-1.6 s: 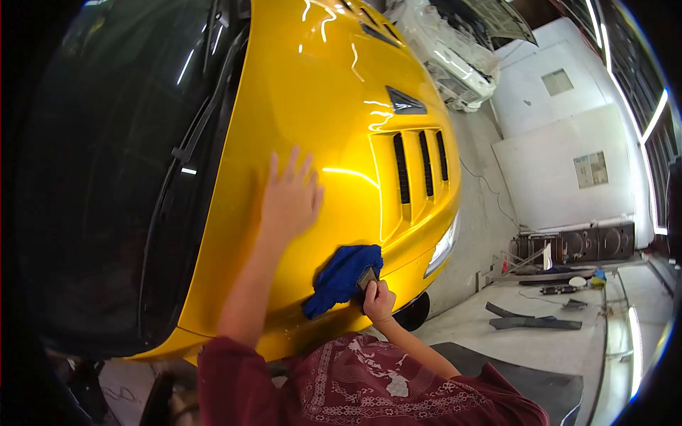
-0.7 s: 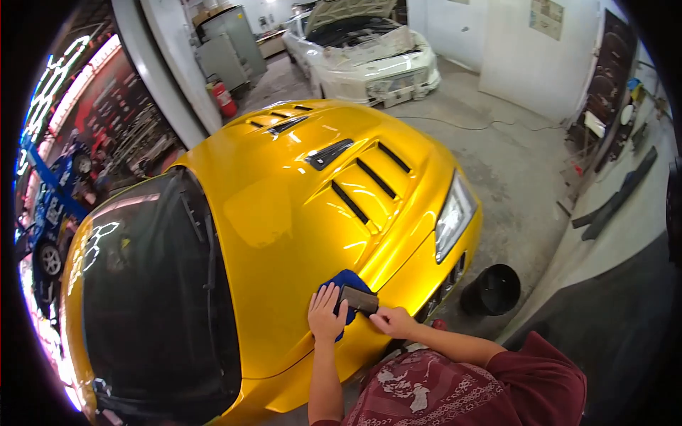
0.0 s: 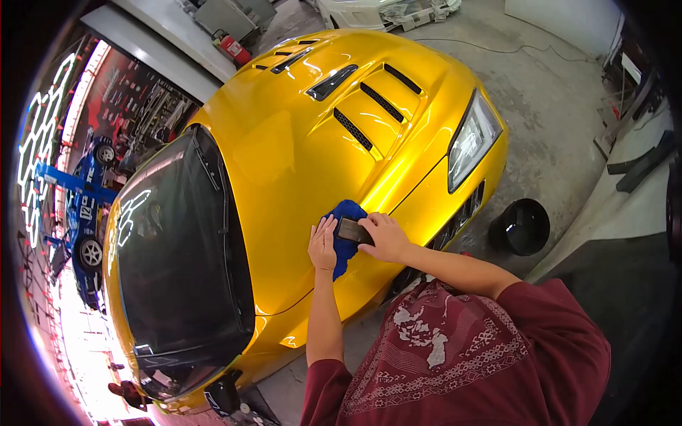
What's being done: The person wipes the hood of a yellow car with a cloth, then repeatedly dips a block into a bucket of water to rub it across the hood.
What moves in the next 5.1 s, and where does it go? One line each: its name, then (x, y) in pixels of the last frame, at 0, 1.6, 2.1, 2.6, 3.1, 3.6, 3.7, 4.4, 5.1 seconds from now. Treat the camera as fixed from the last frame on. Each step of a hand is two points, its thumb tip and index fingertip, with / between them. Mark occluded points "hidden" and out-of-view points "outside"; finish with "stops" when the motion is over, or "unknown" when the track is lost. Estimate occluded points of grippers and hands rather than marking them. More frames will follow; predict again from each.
brown-gray sanding block: (355, 231) (539, 226) (534, 219) stops
left hand: (328, 229)/(336, 220) (492, 149)/(486, 136) unknown
right hand: (362, 248)/(362, 222) (524, 227)/(531, 228) unknown

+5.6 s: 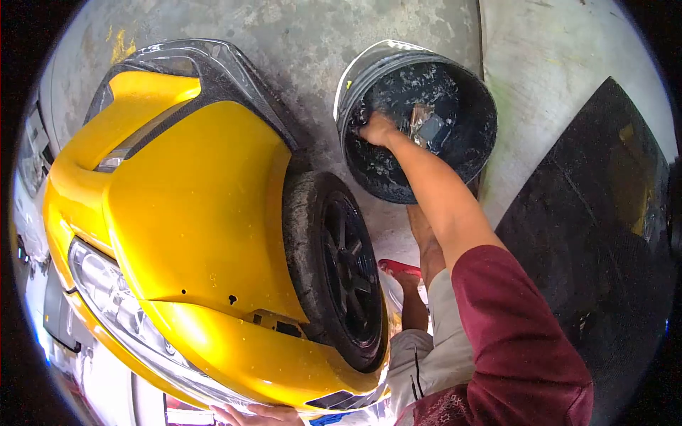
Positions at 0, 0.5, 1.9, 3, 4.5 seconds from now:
black sanding block: hidden (418, 170) outside outside (411, 407)
left hand: (251, 398)/(223, 407) (250, 414)/(224, 407) unknown
right hand: (356, 131)/(368, 120) (424, 164)/(407, 153) unknown

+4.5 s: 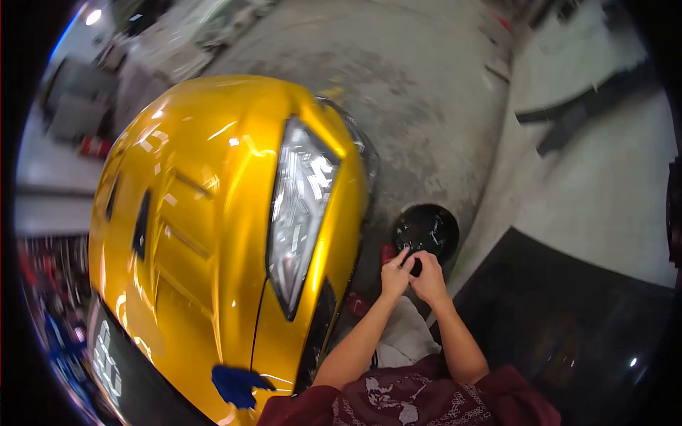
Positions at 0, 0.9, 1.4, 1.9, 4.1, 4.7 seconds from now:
black sanding block: (413, 264) (431, 238) (429, 235) (428, 237) hidden (176, 366)
left hand: (412, 257)/(405, 248) (426, 231)/(421, 231) (424, 231)/(428, 227) (423, 232)/(425, 232) (348, 350)/(351, 345) (179, 404)/(184, 402)
right hand: (409, 271)/(415, 257) (436, 234)/(432, 233) (424, 242)/(431, 232) (423, 240)/(431, 233) (445, 287)/(457, 281) (182, 370)/(170, 361)

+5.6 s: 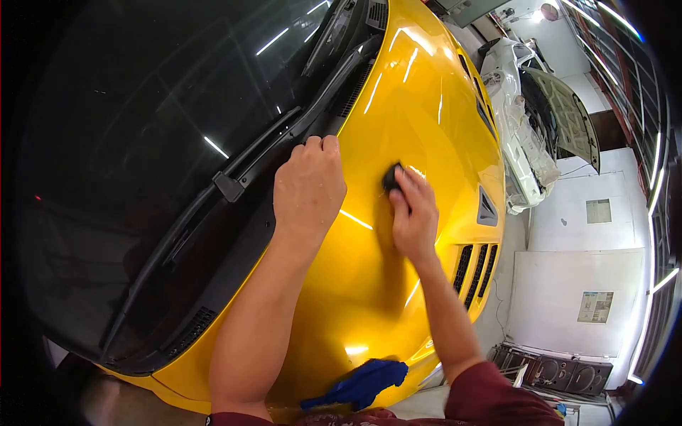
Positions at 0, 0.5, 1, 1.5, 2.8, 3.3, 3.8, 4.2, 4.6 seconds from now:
black sanding block: (393, 179) (397, 107) (395, 111) (385, 169) (391, 163) (389, 147) (386, 147) (383, 180) (383, 209)
right hand: (396, 193)/(398, 172) (401, 117)/(402, 100) (398, 119)/(399, 104) (388, 185)/(390, 163) (394, 178)/(393, 158) (393, 161)/(390, 140) (390, 163)/(389, 141) (387, 208)/(386, 183) (387, 227)/(385, 204)

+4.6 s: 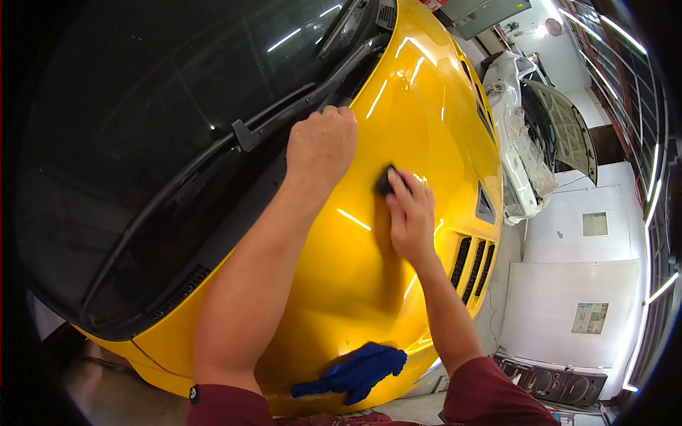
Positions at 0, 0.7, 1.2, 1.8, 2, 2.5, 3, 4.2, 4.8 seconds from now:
black sanding block: (388, 181) (401, 85) (398, 135) (394, 192) (394, 138) (394, 173) (410, 177) (421, 100) (408, 128)
left hand: (338, 126)/(335, 120) (335, 129)/(333, 126) (337, 128)/(336, 126) (337, 124)/(335, 120) (338, 127)/(334, 125) (340, 124)/(334, 124) (348, 124)/(338, 128) (351, 121)/(341, 125) (353, 122)/(341, 128)
right hand: (391, 200)/(390, 176) (403, 102)/(404, 87) (405, 145)/(405, 127) (399, 209)/(396, 187) (399, 153)/(397, 133) (400, 191)/(399, 169) (410, 187)/(409, 167) (424, 111)/(422, 97) (412, 144)/(412, 127)

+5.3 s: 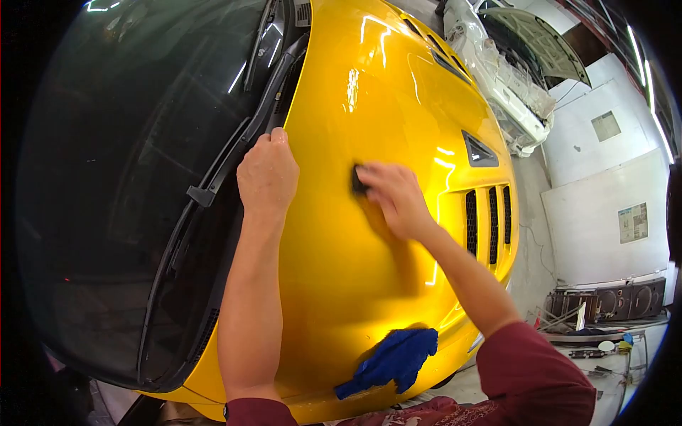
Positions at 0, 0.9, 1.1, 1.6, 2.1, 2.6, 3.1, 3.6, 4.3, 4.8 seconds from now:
black sanding block: (361, 180) (376, 151) (380, 133) (388, 127) (401, 115) (411, 121) (411, 140) (412, 139) (380, 147) (377, 174)
right hand: (376, 196)/(365, 179) (387, 166)/(379, 149) (392, 146)/(381, 129) (395, 138)/(390, 123) (404, 126)/(402, 110) (413, 131)/(411, 118) (417, 154)/(413, 136) (420, 150)/(411, 135) (392, 162)/(383, 142) (393, 190)/(379, 168)

